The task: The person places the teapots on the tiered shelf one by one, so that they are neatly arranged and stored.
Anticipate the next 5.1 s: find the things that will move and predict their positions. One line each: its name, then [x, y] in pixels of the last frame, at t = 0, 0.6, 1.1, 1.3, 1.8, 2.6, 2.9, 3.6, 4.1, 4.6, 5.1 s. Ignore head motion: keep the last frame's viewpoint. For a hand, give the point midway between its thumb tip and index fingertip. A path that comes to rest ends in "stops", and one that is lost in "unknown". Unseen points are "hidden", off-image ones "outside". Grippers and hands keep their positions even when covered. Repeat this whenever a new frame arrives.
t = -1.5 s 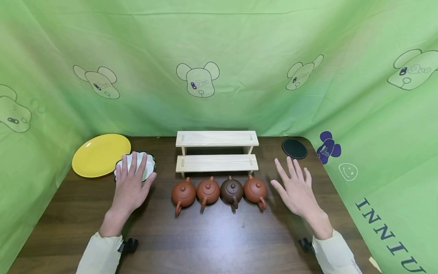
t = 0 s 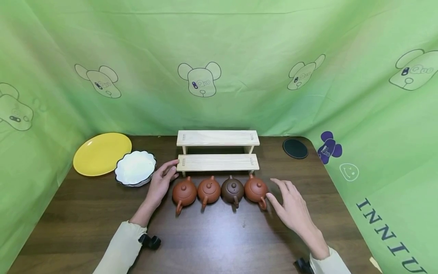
red clay teapot: [256, 190] [256, 190] [256, 190] [256, 190] [256, 189] [257, 189] [261, 186] [267, 179] [260, 174] [247, 170] [236, 166]
right hand: [274, 188] [275, 196] [269, 203] [268, 204] [265, 206] [266, 206] [269, 204] [270, 198] [263, 194] [250, 188] [237, 183]

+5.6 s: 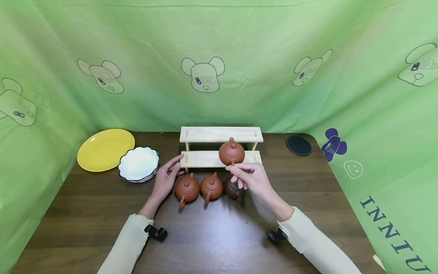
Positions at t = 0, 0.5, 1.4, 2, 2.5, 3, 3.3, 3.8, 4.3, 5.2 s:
red clay teapot: [232, 154] [224, 146] [210, 135] [203, 129] [200, 129] stops
right hand: [231, 170] [223, 161] [206, 147] [199, 140] [196, 139] [196, 139] [197, 139] [197, 140] [200, 140] [211, 146]

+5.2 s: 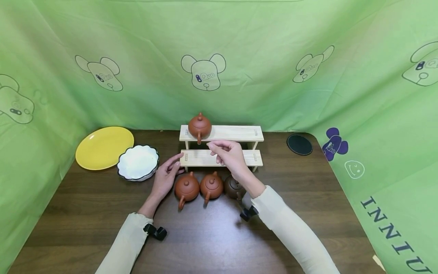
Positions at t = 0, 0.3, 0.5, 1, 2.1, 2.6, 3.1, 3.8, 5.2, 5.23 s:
right hand: [211, 145] [215, 151] [219, 155] [228, 169] [245, 189] [248, 197] [244, 202] [240, 202] stops

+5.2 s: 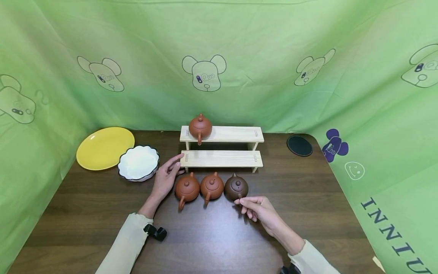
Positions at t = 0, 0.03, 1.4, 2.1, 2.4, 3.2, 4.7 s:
dark brown clay teapot: [236, 188] [236, 188] [251, 157] [249, 143] [248, 138] [244, 132] [244, 129]
right hand: [240, 204] [240, 204] [256, 172] [254, 154] [252, 149] [246, 140] [247, 137]

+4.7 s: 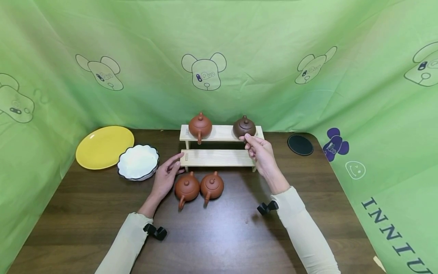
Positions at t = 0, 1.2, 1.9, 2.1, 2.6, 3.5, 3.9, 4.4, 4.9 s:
right hand: [247, 136] [254, 138] [255, 145] [253, 151] [249, 163] [239, 181] [232, 190] [224, 200] [218, 204]

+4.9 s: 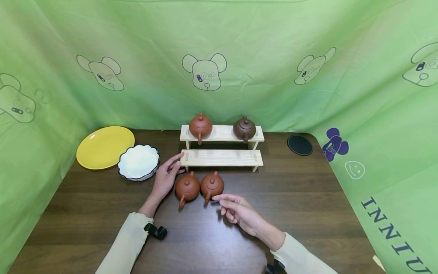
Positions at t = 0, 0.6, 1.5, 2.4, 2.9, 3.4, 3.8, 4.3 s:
red clay teapot: [212, 186] [212, 186] [213, 186] [214, 186] [215, 186] [219, 183] [219, 176] [217, 166]
right hand: [218, 203] [213, 205] [213, 204] [216, 202] [218, 202] [222, 198] [222, 192] [219, 180]

